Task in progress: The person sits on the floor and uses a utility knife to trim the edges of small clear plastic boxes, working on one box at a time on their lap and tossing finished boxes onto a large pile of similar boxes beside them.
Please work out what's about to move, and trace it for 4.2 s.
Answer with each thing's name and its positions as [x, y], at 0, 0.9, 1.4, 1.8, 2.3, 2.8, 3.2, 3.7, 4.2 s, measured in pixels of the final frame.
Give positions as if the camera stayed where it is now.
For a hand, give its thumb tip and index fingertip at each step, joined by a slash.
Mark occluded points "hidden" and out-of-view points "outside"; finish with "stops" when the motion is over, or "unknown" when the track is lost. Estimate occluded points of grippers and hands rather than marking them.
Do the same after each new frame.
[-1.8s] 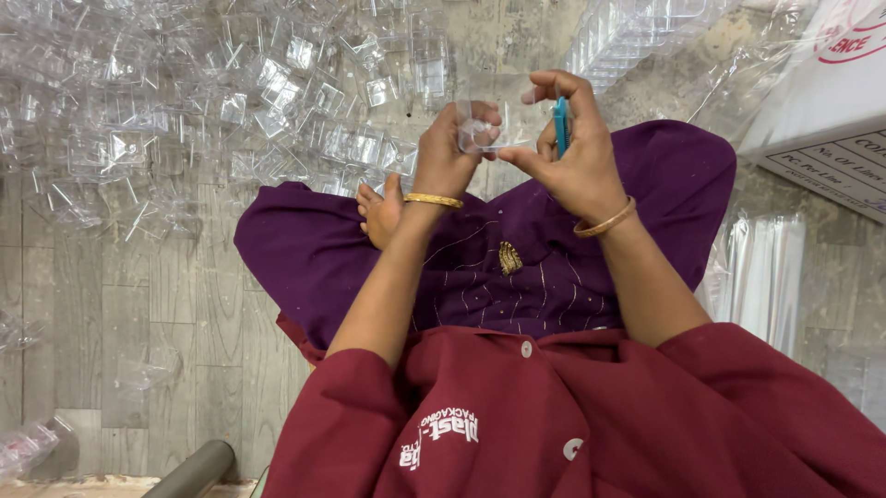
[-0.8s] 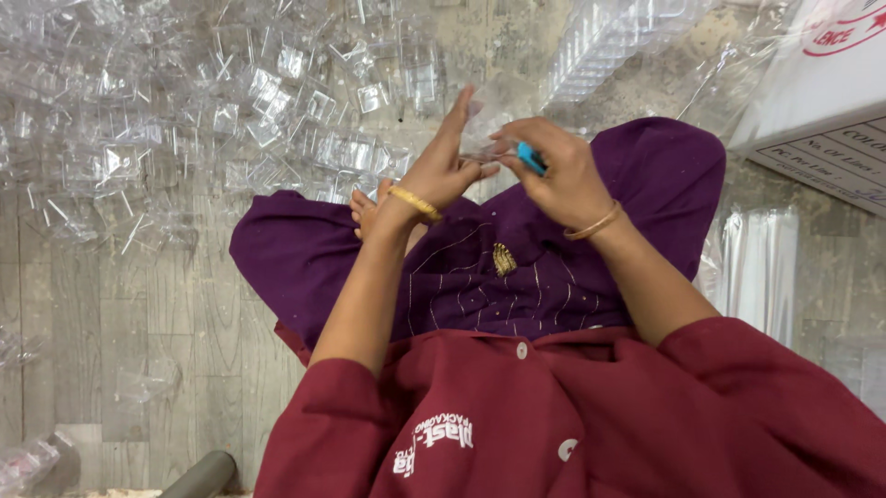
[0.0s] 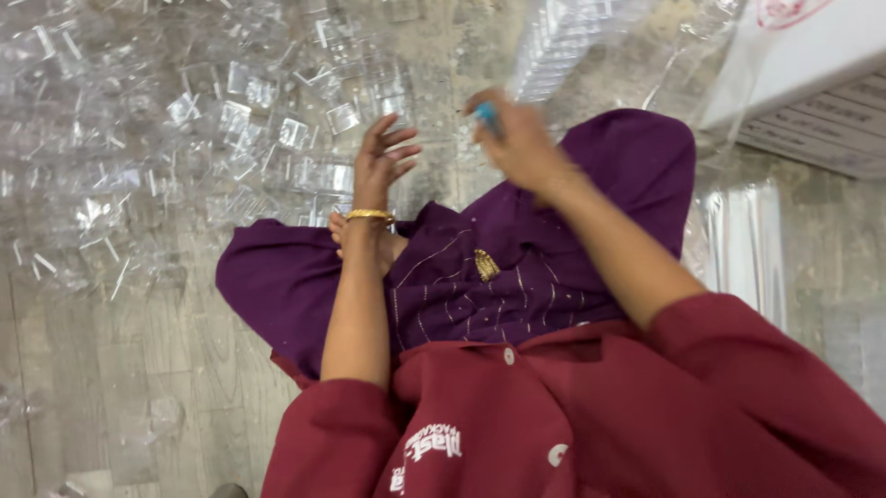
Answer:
blue utility knife: [487, 118] [460, 173] stops
clear plastic bag: [685, 62] [604, 156] [389, 201] [514, 182] [546, 190] [492, 203] [506, 219] [483, 198] [485, 195]
left hand: [393, 153]/[390, 116] [572, 184]/[543, 107] [237, 135]/[207, 105] [512, 232]/[579, 207] [544, 295]/[599, 270] [541, 183]/[544, 174] [566, 217]/[562, 160] [503, 175]/[488, 161] [472, 164]/[464, 155]
right hand: [481, 127]/[473, 111] [534, 225]/[532, 192] [477, 274]/[467, 248] [614, 164]/[584, 160] [641, 197]/[638, 197] [638, 193]/[646, 189] [554, 192]/[540, 188] [564, 167]/[554, 183] [531, 165]/[542, 181]

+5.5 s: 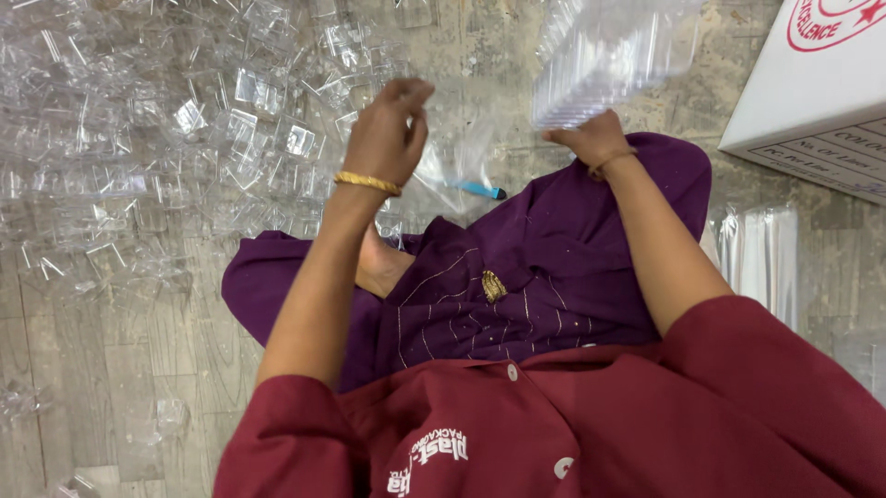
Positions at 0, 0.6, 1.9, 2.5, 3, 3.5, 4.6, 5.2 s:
clear plastic bag: [450, 159] [427, 122] [611, 218] [587, 251] [615, 271] [594, 242] [610, 238] [583, 253]
stack of clear plastic boxes: [588, 69] [532, 86] [526, 244] [547, 254] stops
stack of clear plastic boxes: hidden hidden [578, 45] [562, 6] [686, 132] outside [581, 212] [588, 218]
stack of clear plastic boxes: hidden hidden [625, 31] [625, 31] hidden hidden hidden [640, 1]
left hand: [420, 118]/[432, 82] [424, 146]/[461, 58] [717, 259]/[790, 200] [578, 44]/outside [641, 192]/[642, 91] [708, 293]/[745, 268] [734, 332]/[770, 290] [639, 49]/outside
right hand: [545, 139]/[556, 115] [586, 129]/[620, 68] [580, 335]/[583, 275] [673, 298]/[646, 279] [681, 292]/[718, 247] [757, 362]/[820, 311] [650, 293]/[650, 252] [663, 296]/[652, 281]

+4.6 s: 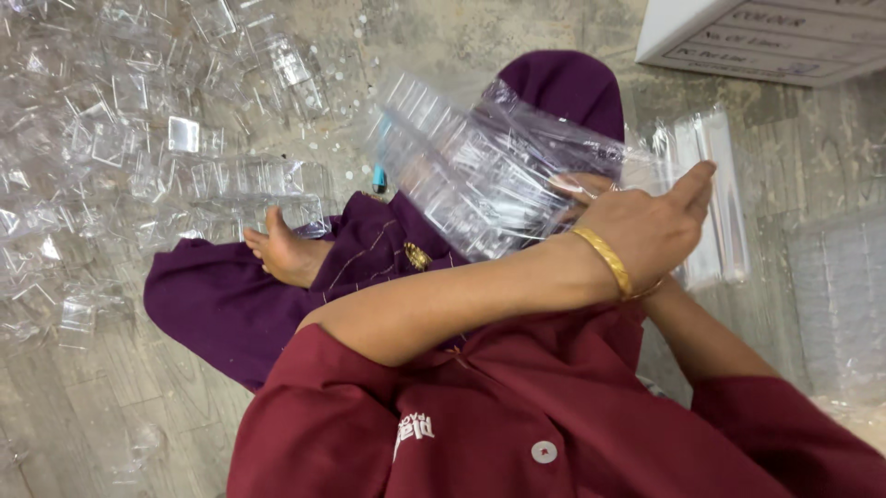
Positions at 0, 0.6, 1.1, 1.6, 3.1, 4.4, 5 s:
clear plastic bag: [505, 169] [515, 196] [511, 185] [473, 158] [520, 154] [802, 214] [876, 323]
stack of clear plastic boxes: [450, 208] [450, 208] [450, 208] [450, 208] [441, 175] [813, 282] hidden
stack of clear plastic boxes: [478, 149] [487, 155] [487, 155] [487, 155] [484, 140] outside hidden
stack of clear plastic boxes: hidden outside outside [779, 129] [568, 110] [850, 150] hidden
left hand: [662, 244]/[691, 192] outside outside [581, 167]/[615, 142] [680, 198]/[683, 190] [721, 148]/[823, 83] [568, 147]/[569, 140]
right hand: [578, 221]/[574, 180] [609, 224]/[599, 212] [635, 96]/outside [671, 243]/[723, 191] [639, 247]/[717, 218] outside outside

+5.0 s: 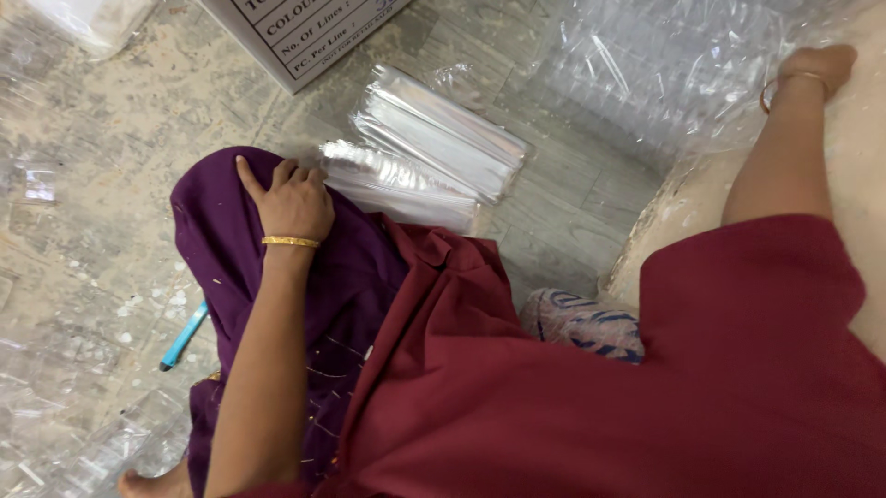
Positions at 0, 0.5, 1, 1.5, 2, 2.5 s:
blue utility knife: [184, 336] [184, 336] [184, 336] [184, 325] [127, 311] [45, 345]
clear plastic bag: [664, 69] [640, 57] hidden hidden hidden hidden
left hand: [322, 180]/[320, 173] [277, 188]/[284, 159] outside outside [28, 493]/outside [48, 472]/outside
right hand: [808, 30]/[837, 29] [641, 134]/[715, 44] unknown

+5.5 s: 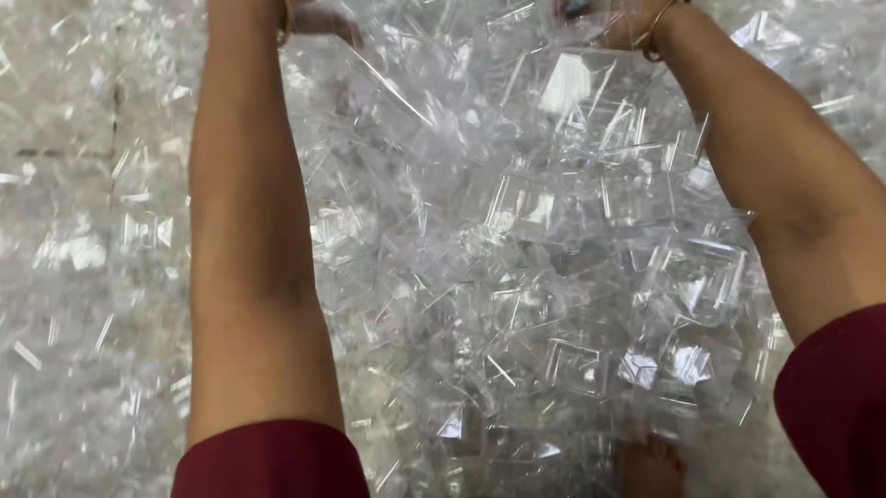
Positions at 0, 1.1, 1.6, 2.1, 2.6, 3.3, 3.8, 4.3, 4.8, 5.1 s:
blue utility knife: [574, 7] [597, 379] [657, 409] [712, 435] [762, 460] [669, 482] outside outside outside outside
heap of clear plastic boxes: [512, 208] outside stops
right hand: [563, 59]/[567, 23] [605, 452]/[568, 405] unknown

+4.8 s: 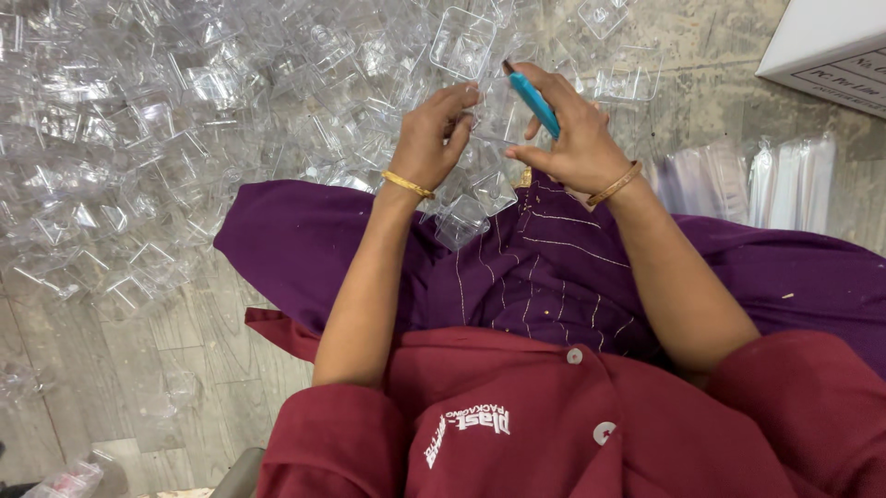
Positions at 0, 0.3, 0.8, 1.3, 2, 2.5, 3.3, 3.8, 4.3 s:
blue utility knife: [533, 101] [530, 98] [536, 92] [561, 64] [541, 71] [535, 66] [513, 124] stops
small clear plastic box: [496, 111] [493, 114] [494, 104] [519, 90] [506, 90] hidden hidden hidden hidden
small clear plastic box: hidden hidden hidden hidden [425, 134] [470, 126] [431, 124] [424, 124] [410, 138]
left hand: [467, 117]/[475, 88] [471, 98]/[464, 94] [465, 86]/[461, 65] [250, 85]/[281, 100] [404, 118]/[404, 100] [453, 125]/[453, 120] [428, 124]/[428, 124] [422, 126]/[425, 126] [410, 136]/[412, 131]
right hand: [506, 155]/[514, 63] [505, 156]/[507, 67] [505, 148]/[505, 58] [506, 131]/[527, 32] [501, 141]/[524, 32] [538, 107]/[539, 74] [576, 87]/[584, 70] [575, 86]/[588, 76] [578, 77]/[586, 85]

